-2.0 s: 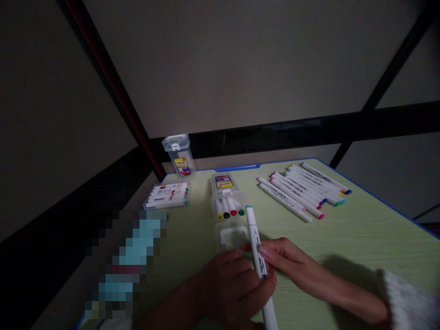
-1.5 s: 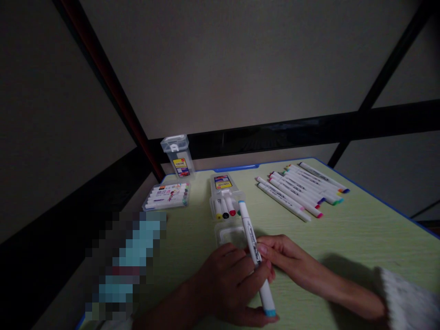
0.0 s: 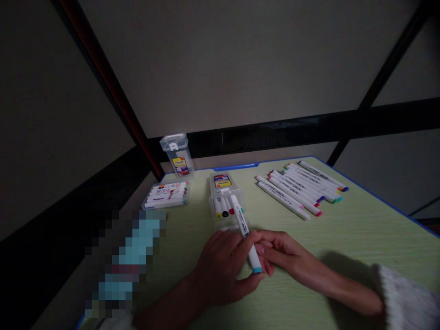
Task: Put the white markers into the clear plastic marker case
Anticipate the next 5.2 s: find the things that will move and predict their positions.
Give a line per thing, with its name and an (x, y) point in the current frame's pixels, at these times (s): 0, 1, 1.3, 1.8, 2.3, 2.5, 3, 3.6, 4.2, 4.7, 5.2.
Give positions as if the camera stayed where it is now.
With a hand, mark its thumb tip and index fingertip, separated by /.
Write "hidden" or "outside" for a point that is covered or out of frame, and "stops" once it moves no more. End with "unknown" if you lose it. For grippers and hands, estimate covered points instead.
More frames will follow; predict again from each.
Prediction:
white marker with light blue ends: (245, 229) (241, 223) (241, 221) stops
left hand: (263, 271)/(258, 236) (255, 256)/(251, 227) (252, 254)/(250, 231) (250, 249)/(250, 231) (249, 249)/(249, 230) (248, 249)/(250, 231) (248, 250)/(250, 231) (248, 250)/(251, 230) (249, 253)/(253, 234) (247, 254)/(253, 234) (245, 256)/(253, 234)
right hand: (253, 249)/(248, 258) (253, 251)/(245, 256) (253, 249)/(252, 260) (251, 254)/(249, 262) (252, 258)/(248, 262) (252, 257)/(249, 261) (253, 257)/(249, 262) (252, 259)/(248, 262) (254, 261)/(251, 263) stops

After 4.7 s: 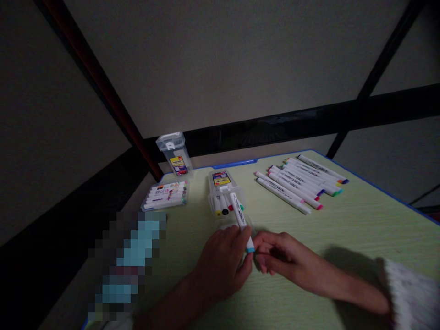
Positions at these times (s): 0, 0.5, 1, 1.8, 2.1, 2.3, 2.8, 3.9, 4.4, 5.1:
white marker with light blue ends: (241, 216) (241, 217) (242, 218) (237, 210) (233, 194) stops
left hand: (248, 252)/(254, 232) (246, 254)/(253, 232) (251, 255)/(255, 232) (242, 239)/(242, 232) (235, 238)/(242, 242) (233, 238)/(243, 243) (238, 239)/(248, 240) (242, 239)/(249, 221) stops
right hand: (255, 259)/(253, 263) (256, 259)/(254, 264) (255, 259)/(258, 267) (257, 257)/(246, 251) (258, 258)/(246, 250) (257, 255)/(246, 248) (257, 257)/(246, 250) (256, 257)/(248, 256) stops

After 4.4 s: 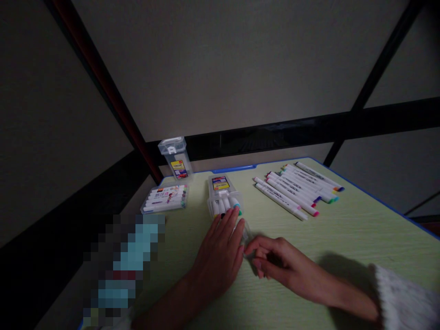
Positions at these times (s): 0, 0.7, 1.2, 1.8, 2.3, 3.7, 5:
white marker with dark gray ends: (279, 202) (279, 202) (279, 202) (279, 202) (279, 197) (276, 198) (254, 225)
left hand: (238, 244)/(246, 224) (238, 245)/(245, 224) (237, 246)/(247, 236) (239, 250)/(249, 250) (238, 251)/(249, 254) (238, 251)/(250, 254) (227, 229)/(229, 225)
right hand: (252, 260)/(246, 262) (252, 262)/(246, 262) (254, 261)/(262, 276) (280, 222)/(281, 228) (286, 206)/(290, 205) (280, 206)/(284, 209) (271, 225)/(270, 223)

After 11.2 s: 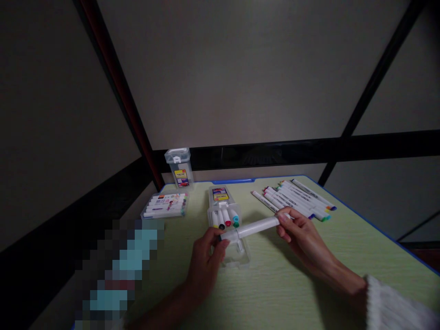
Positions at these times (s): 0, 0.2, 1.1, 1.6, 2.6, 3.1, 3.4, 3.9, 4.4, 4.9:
white marker with dark gray ends: (254, 227) (254, 228) (254, 228) (259, 233) (254, 273) (250, 268) (248, 265) (245, 260) (237, 239) (228, 223)
left hand: (226, 239)/(226, 241) (225, 239)/(227, 239) (227, 240)/(228, 242) (239, 254)/(237, 249) (254, 320)/(260, 327) unknown
right hand: (278, 214)/(280, 224) (277, 215)/(278, 222) (276, 215)/(277, 220) (277, 213)/(280, 212) (263, 257)/(245, 219) (266, 278)/(242, 223) (270, 284)/(240, 223) (268, 290)/(235, 227) (266, 288)/(234, 230) (266, 288)/(235, 234)

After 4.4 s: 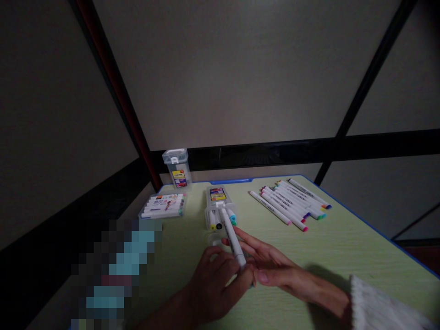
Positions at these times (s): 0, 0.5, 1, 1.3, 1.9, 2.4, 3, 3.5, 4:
white marker with dark gray ends: (232, 238) (224, 222) (221, 218) (220, 215) (218, 214) (215, 212) stops
left hand: (245, 274)/(251, 273) (229, 247)/(236, 240) (228, 242)/(231, 228) (225, 239)/(229, 226) (220, 233)/(224, 225) (218, 230)/(219, 223) (214, 230)/(217, 219) stops
right hand: (259, 284)/(229, 229) (259, 285)/(230, 233) (257, 282)/(231, 235) (259, 283)/(230, 236) (258, 282)/(231, 239) (258, 283)/(232, 242) (256, 278)/(232, 246) (256, 249)/(269, 259) (258, 235)/(261, 242)

